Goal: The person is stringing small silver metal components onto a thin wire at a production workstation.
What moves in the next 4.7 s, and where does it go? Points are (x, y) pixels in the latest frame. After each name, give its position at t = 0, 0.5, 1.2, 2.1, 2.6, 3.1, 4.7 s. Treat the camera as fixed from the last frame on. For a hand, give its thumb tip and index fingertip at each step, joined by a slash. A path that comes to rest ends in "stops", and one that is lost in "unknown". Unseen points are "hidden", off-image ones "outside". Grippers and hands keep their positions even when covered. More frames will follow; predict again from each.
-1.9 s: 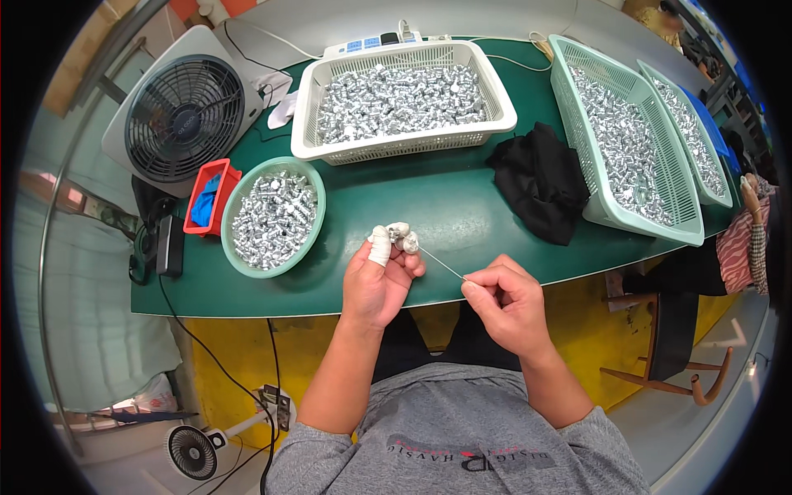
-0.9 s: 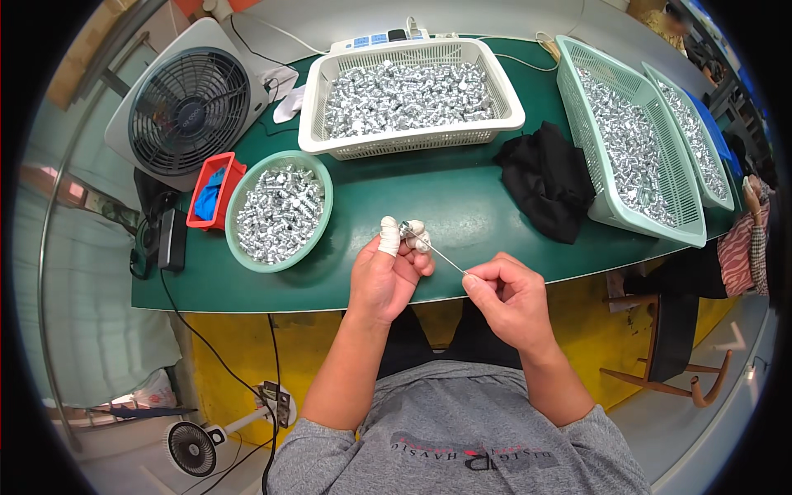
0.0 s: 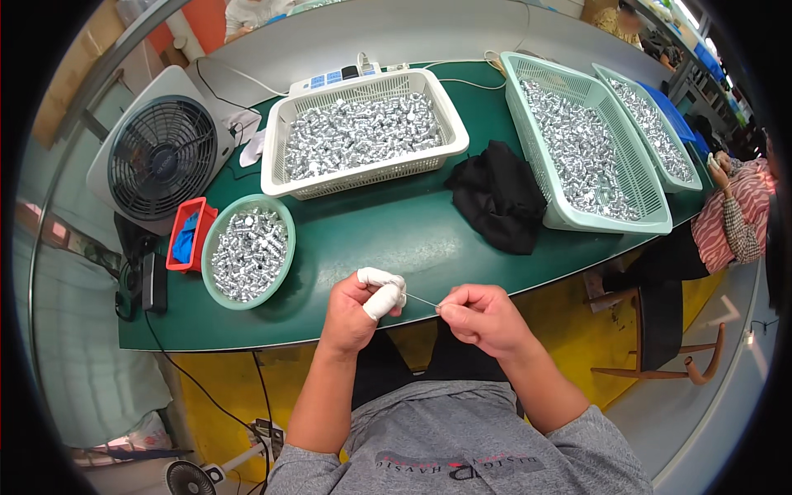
thin metal wire: (422, 301) (412, 287) (401, 291) (422, 296) (413, 293) (447, 233) (447, 240)
small silver metal component: (402, 293) (360, 260) (366, 267) (390, 284) hidden hidden (373, 265)
left hand: (391, 280)/(396, 286) (345, 259)/(361, 251) (351, 268)/(367, 256) (384, 281)/(389, 277) (381, 281)/(378, 277) (377, 267)/(375, 255) (376, 280)/(364, 254)
right hand: (446, 315)/(446, 313) (448, 313)/(447, 311) (433, 313)/(434, 311) (460, 310)/(460, 306) (448, 308)/(448, 304) (477, 259)/(477, 257) (478, 264)/(477, 262)

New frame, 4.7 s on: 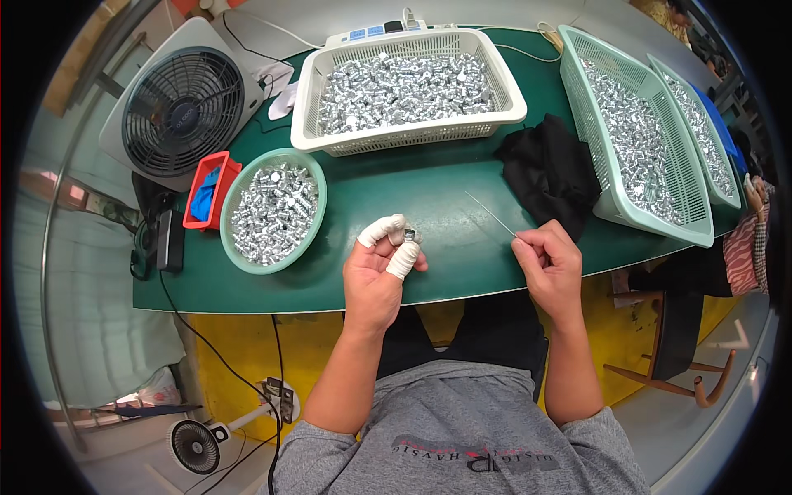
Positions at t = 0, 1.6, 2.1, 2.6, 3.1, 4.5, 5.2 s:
thin metal wire: (490, 214) (489, 217) (495, 212) (493, 211) (489, 213) (454, 257) (457, 269)
small silver metal component: (410, 234) (410, 160) hidden hidden hidden hidden hidden
small silver metal component: hidden hidden hidden hidden (384, 217) (415, 235) (425, 253)
left hand: (411, 251)/(400, 221) (405, 189)/(398, 164) (295, 195)/(282, 170) (302, 176)/(300, 173) (376, 228)/(380, 205) (400, 241)/(413, 226) (412, 258)/(422, 252)
right hand: (520, 245)/(520, 243) (517, 244)/(517, 243) (523, 241)/(524, 239) (522, 241)/(523, 240) (518, 247)/(518, 244) (486, 285)/(485, 283) (490, 290)/(490, 286)

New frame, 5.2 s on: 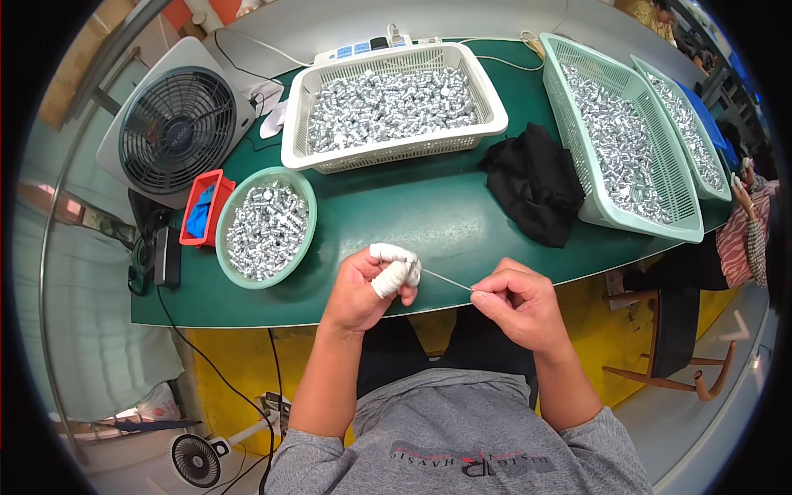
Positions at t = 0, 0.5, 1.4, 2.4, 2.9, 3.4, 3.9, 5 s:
thin metal wire: (445, 280) (451, 288) (442, 274) (444, 279) (445, 281) (446, 296) (449, 297) (433, 284)
small silver metal component: (413, 265) (431, 275) (400, 247) (399, 252) (410, 263) (424, 286) (427, 285) (395, 256)
left hand: (401, 270)/(411, 264) (422, 272)/(426, 270) (390, 254)/(399, 236) (387, 259)/(401, 243) (395, 267)/(412, 255) (411, 288)/(420, 279) (415, 284)/(421, 273) (380, 260)/(395, 244)

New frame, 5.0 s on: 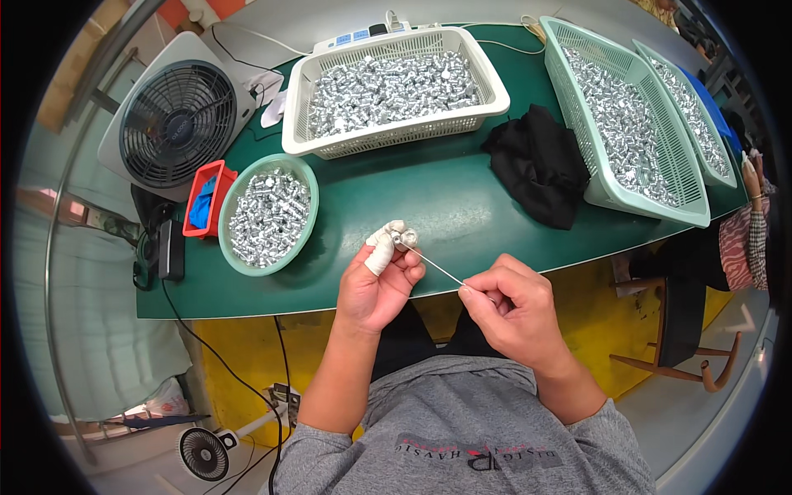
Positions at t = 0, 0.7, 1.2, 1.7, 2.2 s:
thin metal wire: (437, 266) (447, 265) (449, 264) (477, 216) (484, 184)
small silver metal component: (398, 239) (416, 245) (421, 245) (392, 229) (362, 213)
left hand: (383, 244)/(399, 227) (409, 254)/(415, 236) (416, 251)/(417, 234) (399, 232)/(402, 221) (357, 220)/(359, 204)
right hand: (469, 293)/(471, 294) (479, 289)/(478, 294) (480, 286)/(480, 288) (506, 249)/(505, 251) (510, 222)/(511, 223)

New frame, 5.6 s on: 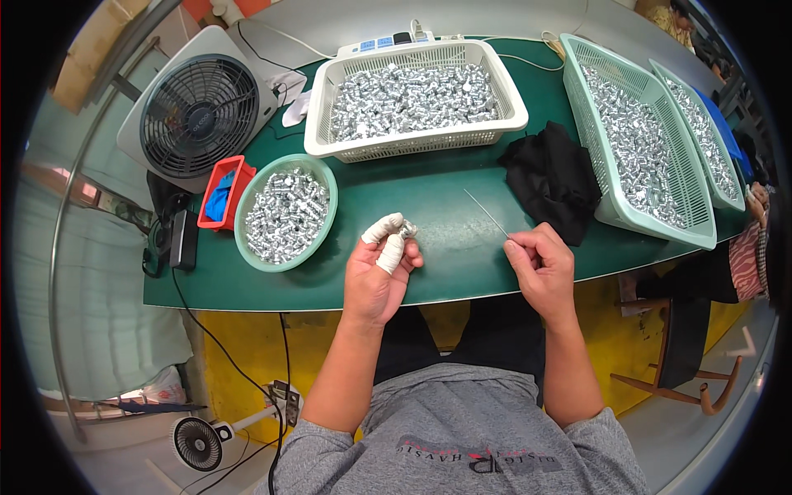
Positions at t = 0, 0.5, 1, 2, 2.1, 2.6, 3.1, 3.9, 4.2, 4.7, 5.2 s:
thin metal wire: (486, 213) (485, 215) (486, 213) (462, 255) (460, 255) (458, 257) (462, 258) (469, 277) (475, 273) (465, 270) (456, 268)
small silver metal component: hidden hidden hidden (424, 229) (424, 230) (427, 230) (431, 234) (445, 260) (456, 260) (433, 249) (412, 239)
left hand: (396, 243)/(398, 222) (356, 135)/(338, 115) (317, 200)/(313, 184) (413, 240)/(420, 219) (412, 241)/(419, 220) (419, 245)/(419, 223) (424, 251)/(425, 229) (436, 263)/(435, 255) (449, 261)/(445, 260) (429, 252)/(429, 248) (395, 235)/(417, 238)
right hand: (511, 247)/(512, 245) (510, 248)/(510, 246) (511, 246)/(512, 244) (490, 287)/(490, 285) (488, 286)/(487, 284) (488, 287)/(488, 287) (494, 289)/(494, 289) (496, 299)/(496, 295) (496, 296)/(495, 288) (496, 296)/(495, 293) (482, 301)/(482, 295)

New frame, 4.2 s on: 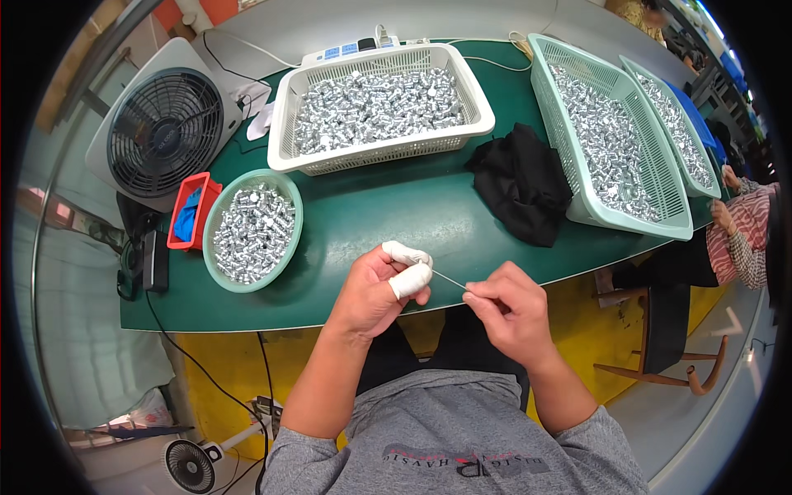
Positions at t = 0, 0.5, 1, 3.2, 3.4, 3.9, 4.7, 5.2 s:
thin metal wire: (449, 280) (438, 277) (429, 276) (426, 275) (419, 278) (421, 283) (431, 278) (431, 281)
small silver metal component: (428, 267) (405, 258) (383, 248) (368, 246) (372, 251) (382, 259) (403, 265) (403, 265)
left hand: (422, 269)/(418, 268) (400, 261)/(400, 257) (365, 245)/(387, 248) (353, 253)/(369, 236) (356, 255)/(374, 237) (366, 264)/(381, 245) (395, 271)/(402, 254) (395, 273)/(401, 255)
right hand: (471, 301)/(470, 294) (471, 301)/(470, 298) (457, 307)/(457, 301) (460, 307)/(462, 299) (450, 308)/(453, 299) (453, 306)/(455, 302) (463, 300)/(463, 300) (463, 299)/(462, 300)

